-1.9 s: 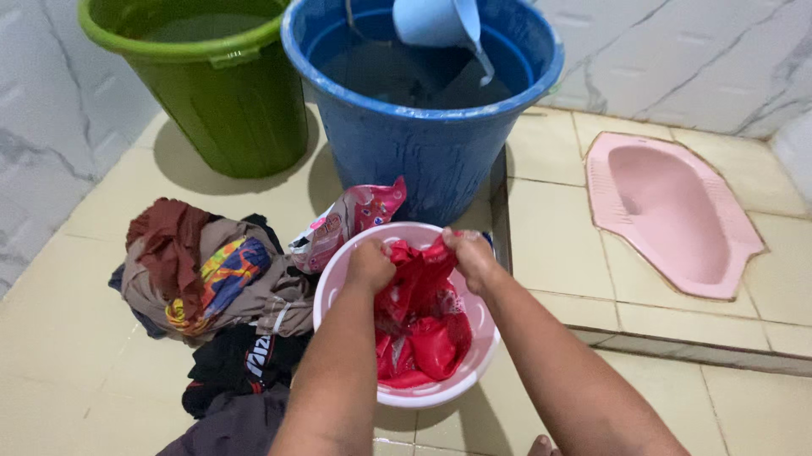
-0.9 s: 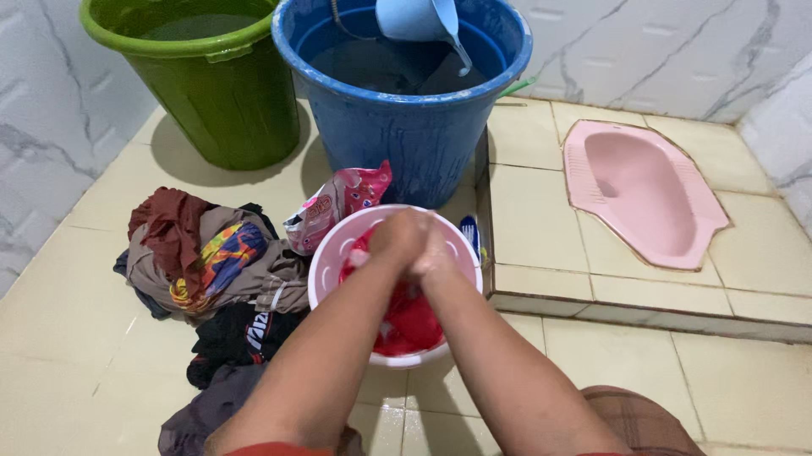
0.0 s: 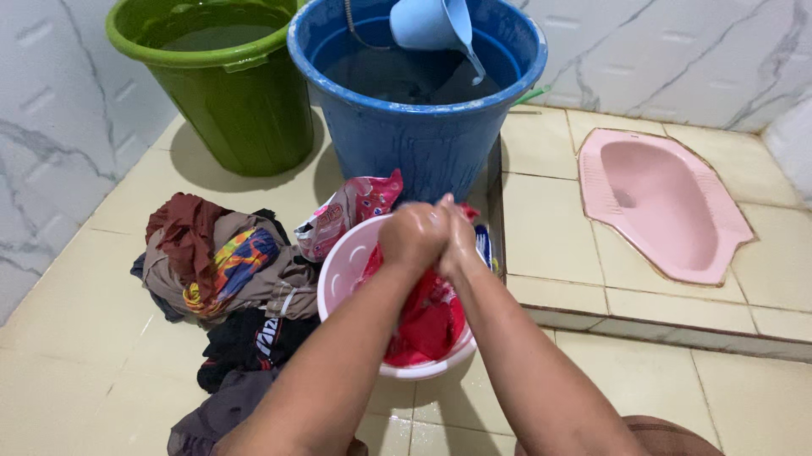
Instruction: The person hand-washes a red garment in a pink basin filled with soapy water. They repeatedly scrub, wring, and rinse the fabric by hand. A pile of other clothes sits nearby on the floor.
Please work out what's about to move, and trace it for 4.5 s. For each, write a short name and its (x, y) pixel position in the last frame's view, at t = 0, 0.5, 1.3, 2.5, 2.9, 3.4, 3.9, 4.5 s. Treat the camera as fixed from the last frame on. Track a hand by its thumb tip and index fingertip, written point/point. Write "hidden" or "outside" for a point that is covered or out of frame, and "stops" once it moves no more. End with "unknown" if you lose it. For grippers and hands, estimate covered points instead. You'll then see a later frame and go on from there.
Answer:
red garment: (424, 317) (412, 300) (415, 289) (433, 291) (428, 308) (424, 310) (428, 304) (418, 285)
left hand: (441, 205)/(435, 225) (427, 183)/(415, 203) (407, 169)/(401, 171) (450, 175)/(438, 202) (442, 172)/(432, 203) (418, 170)/(417, 190) (423, 150)/(428, 180) (385, 145)/(385, 183)
right hand: (447, 195)/(423, 206) (430, 244)/(416, 207) (418, 232)/(414, 207) (432, 136)/(431, 160) (447, 160)/(435, 189) (427, 167)/(410, 186) (431, 168)/(414, 183) (397, 215)/(388, 198)

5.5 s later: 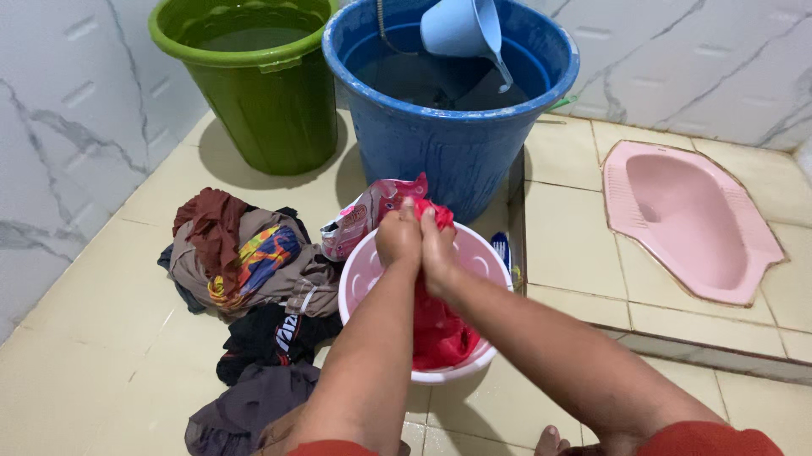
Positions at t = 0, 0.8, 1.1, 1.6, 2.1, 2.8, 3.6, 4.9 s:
red garment: (439, 317) (444, 316) (445, 283) (445, 301) (436, 301) (439, 266) (466, 300) (446, 266)
left hand: (409, 200)/(408, 221) (440, 208)/(421, 208) (501, 215)/(480, 222) (459, 194)/(455, 220) (425, 196)/(423, 217) (415, 182)/(419, 194) (481, 206)/(470, 208) (442, 182)/(457, 193)
right hand: (433, 212)/(420, 227) (448, 214)/(427, 221) (484, 203)/(451, 213) (461, 191)/(438, 204) (443, 211)/(427, 225) (463, 192)/(431, 203) (481, 181)/(460, 193) (466, 163)/(441, 173)

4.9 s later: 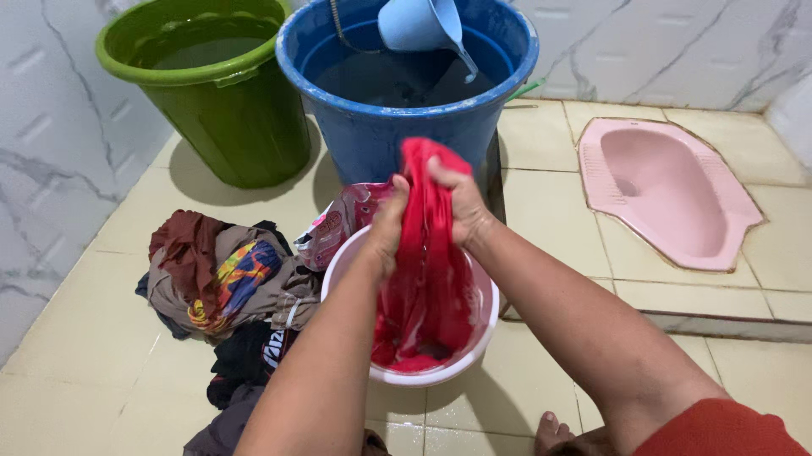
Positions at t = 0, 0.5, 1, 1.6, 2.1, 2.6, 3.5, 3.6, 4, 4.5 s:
red garment: (425, 266) (465, 271) (434, 306) (424, 283) (424, 275) (444, 234) (427, 277) (445, 284) (414, 277) (415, 279)
left hand: (412, 182)/(430, 191) (500, 228)/(486, 208) (469, 220)/(460, 212) (408, 167)/(403, 196) (430, 160)/(425, 165) (445, 267)/(445, 251) (424, 193)/(417, 206) (461, 208)/(452, 216) (402, 186)/(403, 194) (409, 186)/(409, 197)
right hand: (435, 161)/(411, 173) (493, 153)/(477, 168) (462, 156)/(435, 198) (437, 162)/(411, 180) (432, 172)/(390, 200) (470, 98)/(452, 100) (418, 187)/(410, 197) (438, 182)/(429, 190) (412, 191)/(405, 200) (423, 180)/(414, 204)

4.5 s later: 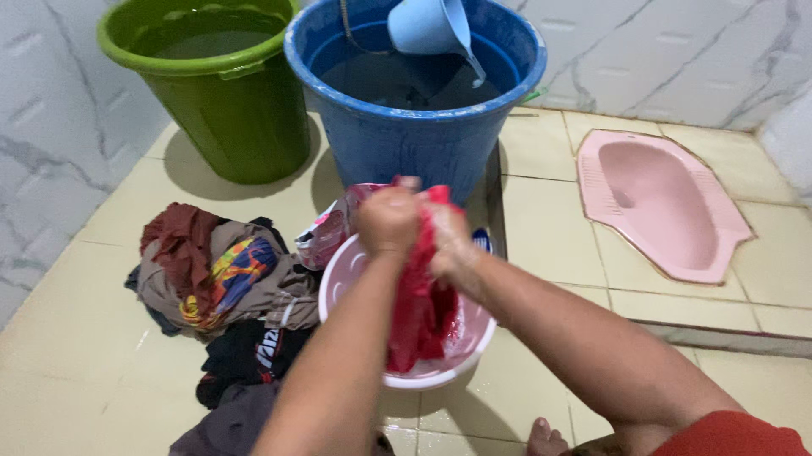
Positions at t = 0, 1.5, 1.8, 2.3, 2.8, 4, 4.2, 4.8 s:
red garment: (417, 281) (424, 271) (427, 270) (435, 264) (451, 241) (436, 268) (444, 285) (429, 286)
left hand: (416, 188)/(415, 199) (430, 209)/(403, 196) (451, 240)/(439, 209) (432, 233)/(433, 227) (465, 258)/(460, 207) (425, 189)/(418, 205) (452, 200)/(445, 208) (431, 192)/(422, 209)
right hand: (429, 183)/(420, 206) (460, 162)/(448, 174) (462, 138)/(446, 149) (466, 161)/(423, 184) (488, 128)/(468, 137) (429, 189)/(411, 205) (438, 189)/(420, 203) (422, 199)/(409, 209)

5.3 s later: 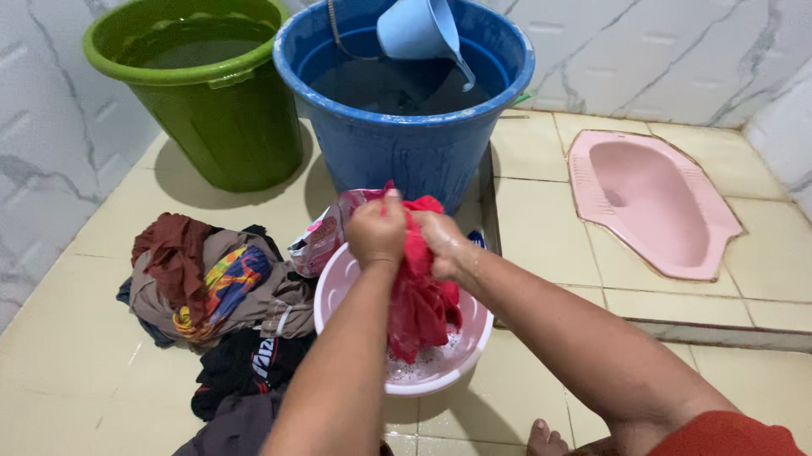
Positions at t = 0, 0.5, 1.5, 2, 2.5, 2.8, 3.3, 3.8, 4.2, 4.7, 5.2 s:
red garment: (417, 279) (450, 290) (445, 243) (439, 233) (431, 253) (421, 258) (449, 264) (446, 255) (418, 246) (412, 255) (437, 265)
left hand: (404, 192)/(400, 213) (466, 206)/(456, 220) (462, 242)/(423, 199) (399, 206)/(413, 204) (408, 215)/(418, 219) (391, 204)/(394, 207) (412, 193)/(433, 207) (407, 201)/(430, 198) (372, 203)/(402, 195) (365, 201)/(395, 194) (399, 192)/(415, 194)
right hand: (407, 208)/(398, 215) (437, 196)/(440, 212) (491, 124)/(460, 143) (441, 150)/(442, 162) (420, 197)/(426, 211) (411, 231)/(410, 233) (422, 193)/(432, 216) (397, 176)/(417, 180) (366, 216)/(390, 216) (360, 232)/(380, 229) (402, 202)/(417, 215)

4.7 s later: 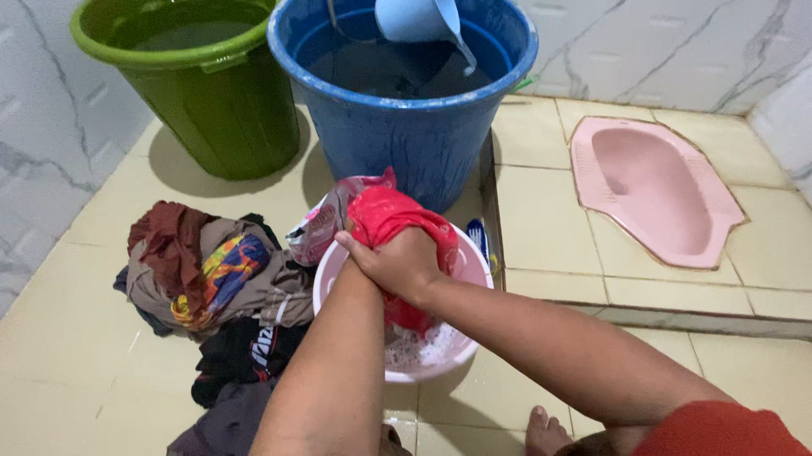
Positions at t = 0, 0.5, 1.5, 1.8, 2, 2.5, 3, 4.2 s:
red garment: (403, 247) (429, 257) (440, 241) (408, 243) (442, 239) (431, 238) (415, 246) (441, 243)
left hand: (354, 194)/(385, 185) (389, 183)/(406, 185) (402, 168)/(419, 175) (374, 173)/(392, 174) (403, 176)/(422, 179) (399, 171)/(424, 176) (378, 176)/(408, 175) (444, 228)/(424, 179)
right hand: (349, 226)/(370, 222) (392, 194)/(407, 207) (417, 151)/(433, 186) (359, 201)/(379, 204) (410, 155)/(428, 175) (394, 162)/(413, 167) (370, 188)/(387, 193) (438, 176)/(427, 170)

